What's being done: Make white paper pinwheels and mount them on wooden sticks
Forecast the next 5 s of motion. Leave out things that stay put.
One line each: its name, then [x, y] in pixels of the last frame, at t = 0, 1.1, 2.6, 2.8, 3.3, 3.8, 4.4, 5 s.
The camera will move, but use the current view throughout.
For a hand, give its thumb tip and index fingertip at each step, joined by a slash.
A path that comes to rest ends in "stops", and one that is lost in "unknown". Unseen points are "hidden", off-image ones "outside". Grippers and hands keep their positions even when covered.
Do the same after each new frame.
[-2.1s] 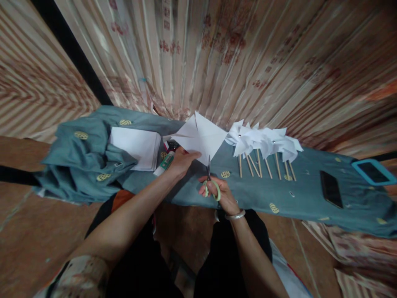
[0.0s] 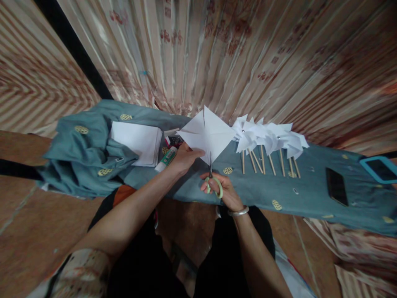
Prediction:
white paper square with diagonal slits: [206, 134] [206, 134] [205, 133] [206, 133] [209, 136] [209, 137] [210, 139] [211, 141]
left hand: [206, 153]/[204, 146] [206, 153]/[203, 146] [208, 152]/[203, 148] [208, 152]/[203, 148] [207, 155]/[204, 150] [207, 156]/[205, 151] [209, 158]/[206, 151] [209, 160]/[208, 154]

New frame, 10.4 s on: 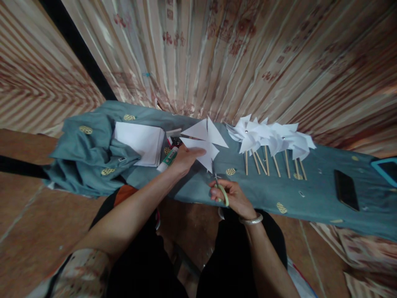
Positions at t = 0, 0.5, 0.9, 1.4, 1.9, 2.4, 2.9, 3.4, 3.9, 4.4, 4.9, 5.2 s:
white paper square with diagonal slits: [205, 142] [211, 151] [207, 153] [213, 158] [211, 164] stops
scissors with light green handles: [218, 184] [249, 185] [260, 190] [251, 183] stops
left hand: [209, 152]/[204, 145] [211, 161]/[206, 155] [206, 163]/[202, 154] [210, 168]/[207, 159] [199, 167]/[195, 145] [206, 183]/[213, 170] [209, 190]/[215, 176] [210, 192]/[216, 175] [209, 192]/[215, 174] [209, 192]/[216, 173] [207, 190]/[213, 177] [197, 175]/[202, 161]
right hand: [210, 190]/[209, 190] [250, 196]/[255, 185] [266, 198]/[267, 193] [252, 190]/[256, 184] [253, 188]/[254, 182] [257, 178]/[256, 174] [221, 174]/[220, 163] [213, 171]/[212, 162] [212, 170]/[211, 162] [213, 168]/[211, 160] [218, 166]/[214, 159] [214, 167]/[210, 159]

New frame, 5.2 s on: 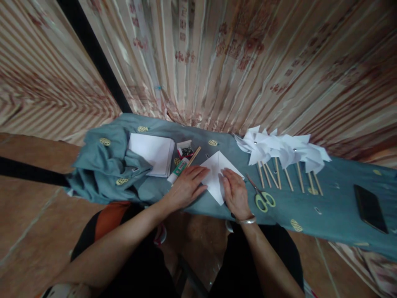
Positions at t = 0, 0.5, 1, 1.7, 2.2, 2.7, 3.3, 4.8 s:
green and white glue stick: [179, 169] [179, 169] [179, 169] [183, 166] [191, 167] [219, 188] [239, 179] hidden
white glue stick cap: [172, 178] [172, 178] [172, 178] hidden hidden [208, 191] [175, 167] [177, 170]
left hand: [207, 187]/[212, 173] [182, 168]/[184, 156] [177, 159]/[182, 154] [183, 171]/[179, 165] [188, 175]/[189, 165] [216, 196]/[215, 191] [181, 171]/[182, 165] [221, 212]/[227, 191]
right hand: [225, 179]/[220, 171] [223, 180]/[220, 172] [222, 181]/[219, 173] [222, 181]/[219, 173] [221, 182]/[218, 173] [220, 188]/[215, 183] [245, 175]/[239, 174] unknown

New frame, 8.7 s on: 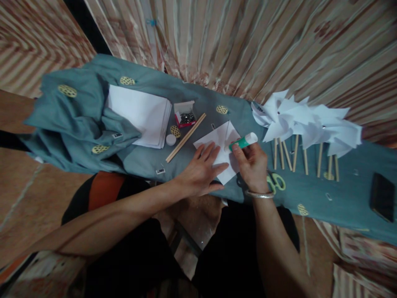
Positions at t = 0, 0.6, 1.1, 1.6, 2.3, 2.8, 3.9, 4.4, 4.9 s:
green and white glue stick: hidden [241, 144] [237, 143] [237, 142] [236, 141] [249, 143] [250, 150] [235, 156] [228, 158]
white glue stick cap: [171, 140] [171, 140] [171, 140] [171, 140] [171, 140] [171, 140] [171, 138] [202, 148] [205, 150]
left hand: [222, 188]/[227, 167] [221, 188]/[227, 168] [221, 188]/[228, 166] [221, 188]/[227, 167] [221, 188]/[227, 166] [221, 188]/[227, 167] [170, 141]/[177, 136] [204, 159]/[202, 144] [206, 160]/[206, 145]

